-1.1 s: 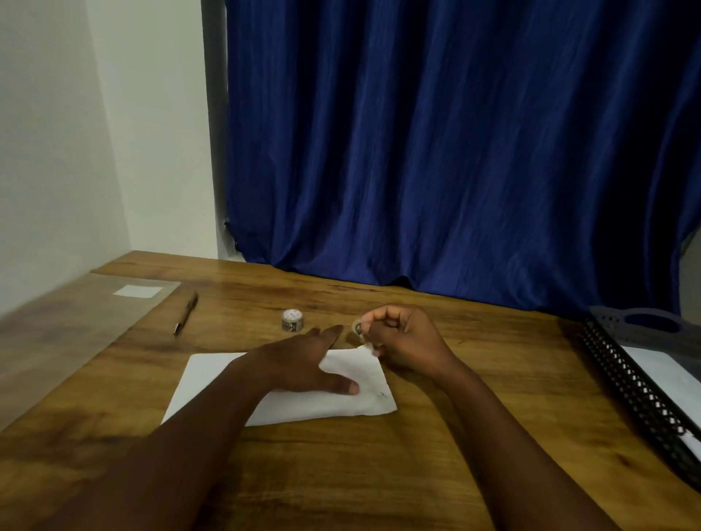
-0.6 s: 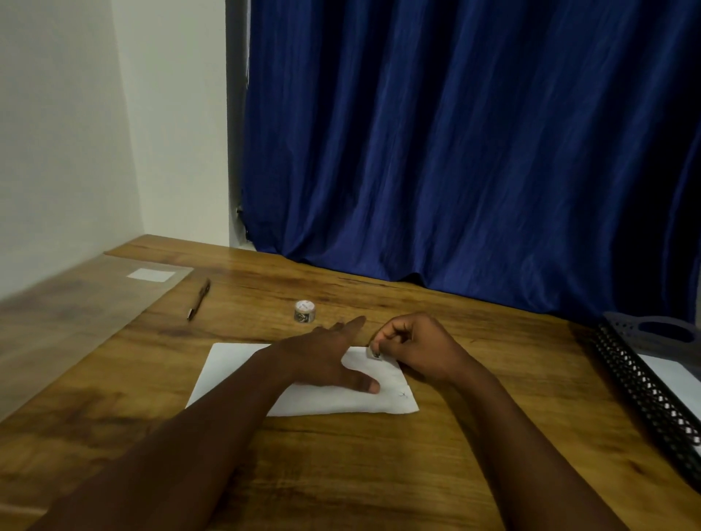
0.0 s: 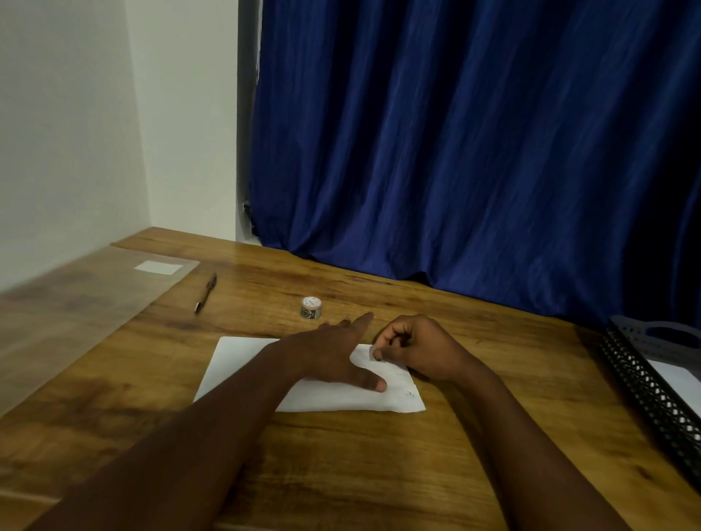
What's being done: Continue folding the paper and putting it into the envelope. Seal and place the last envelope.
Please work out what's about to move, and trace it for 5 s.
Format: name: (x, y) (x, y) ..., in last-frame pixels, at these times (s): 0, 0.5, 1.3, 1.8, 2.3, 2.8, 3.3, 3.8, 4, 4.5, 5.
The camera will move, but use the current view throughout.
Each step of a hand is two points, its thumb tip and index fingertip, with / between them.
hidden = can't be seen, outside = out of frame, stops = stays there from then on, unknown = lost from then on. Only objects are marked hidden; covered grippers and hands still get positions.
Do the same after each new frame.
white envelope: (311, 376) (311, 376) (311, 376) (311, 376) (318, 373) (358, 283) (405, 270) (557, 263) (692, 295) outside outside
small postage stamp: (375, 354) (377, 356) (376, 357) (379, 357) (385, 350) (416, 345) (453, 338) (626, 345) outside outside outside
left hand: (382, 388)/(373, 312) (383, 389)/(371, 312) (383, 387)/(366, 314) (385, 384)/(371, 317) (385, 387)/(374, 336) (389, 293)/(376, 299) (411, 358)/(402, 339) (525, 407)/(496, 364) (553, 439)/(534, 390) (556, 442)/(538, 401) (559, 444)/(540, 405)
right hand: (374, 353)/(373, 351) (368, 355)/(374, 331) (369, 359)/(376, 323) (390, 320)/(384, 326) (377, 325)/(374, 324) (418, 303)/(418, 298) (451, 328)/(445, 316) (596, 320)/(588, 313) outside outside outside

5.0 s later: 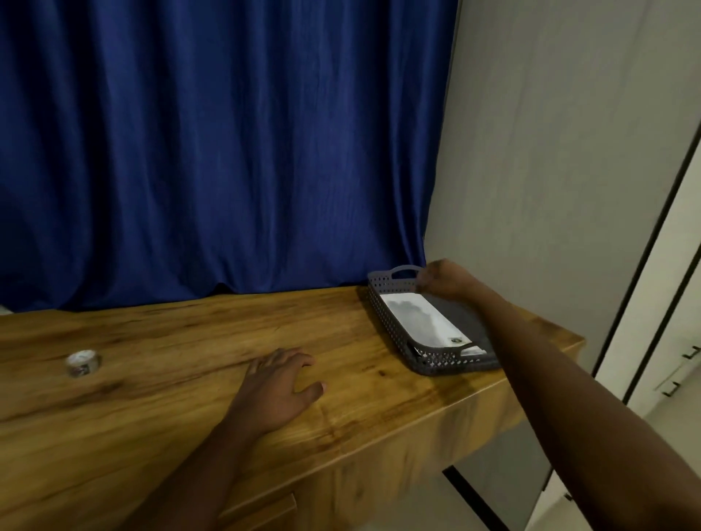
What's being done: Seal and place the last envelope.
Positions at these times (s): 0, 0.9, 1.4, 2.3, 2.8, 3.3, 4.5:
small roll of stamps: (82, 362) (80, 363) (32, 378) outside outside outside outside
left hand: (326, 382)/(317, 359) (109, 370)/(72, 339) (55, 377)/(47, 369) outside outside outside (130, 389)/(117, 383)
right hand: (414, 290)/(419, 290) (135, 383)/(158, 353) (138, 383)/(155, 358) outside outside outside (179, 373)/(204, 355)

